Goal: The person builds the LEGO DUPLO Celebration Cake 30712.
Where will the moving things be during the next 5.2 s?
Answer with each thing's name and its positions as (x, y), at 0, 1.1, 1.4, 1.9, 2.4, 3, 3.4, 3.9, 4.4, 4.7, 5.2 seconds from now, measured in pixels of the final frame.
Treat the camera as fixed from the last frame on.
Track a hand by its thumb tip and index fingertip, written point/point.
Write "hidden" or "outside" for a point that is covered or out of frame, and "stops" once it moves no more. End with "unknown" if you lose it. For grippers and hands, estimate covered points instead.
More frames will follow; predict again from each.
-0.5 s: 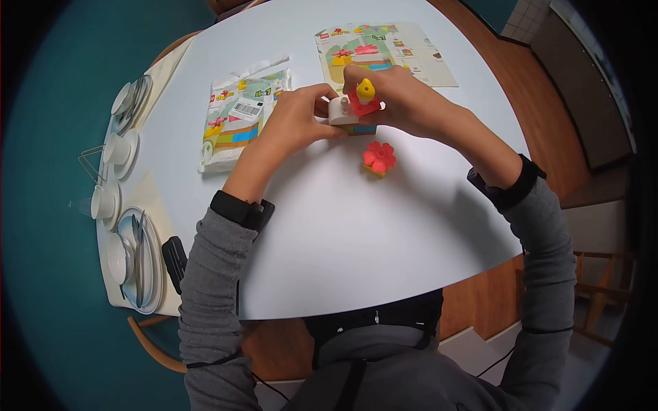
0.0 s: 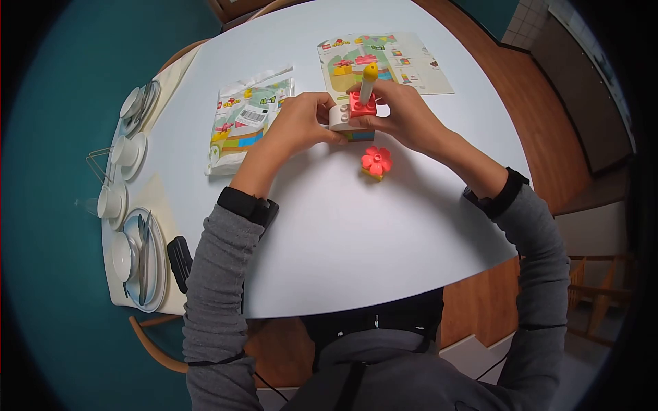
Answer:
coral brick with toy candle: (364, 97) (352, 102) (351, 103) (355, 107) (345, 108) (344, 108) (353, 99) (354, 95) (353, 95) (353, 96) (356, 100)
DUPLO cake base with white top: (352, 125) (355, 130) (356, 131) (357, 135) (354, 132) (355, 131) (364, 123) (367, 117) (365, 118) stops
coral flower on yellow brick: (375, 162) (375, 162) (375, 162) (375, 162) (375, 162) (405, 125) (403, 120) stops
left hand: (340, 140)/(334, 117) (343, 144)/(334, 118) (341, 139)/(335, 117) (344, 149)/(338, 117) (339, 147)/(325, 116) (338, 147)/(335, 113) (339, 127)/(342, 101) (352, 133)/(344, 100) (350, 134)/(342, 102) (348, 137)/(341, 100) (354, 144)/(334, 113)
right hand: (354, 122)/(361, 101) (345, 129)/(349, 103) (347, 128)/(350, 107) (355, 132)/(358, 110) (397, 178)/(376, 157) (414, 127)/(403, 113) (415, 125)/(412, 107) (413, 128)/(416, 116) (413, 125)/(408, 112) (416, 127)/(411, 113) (410, 130)/(405, 100)

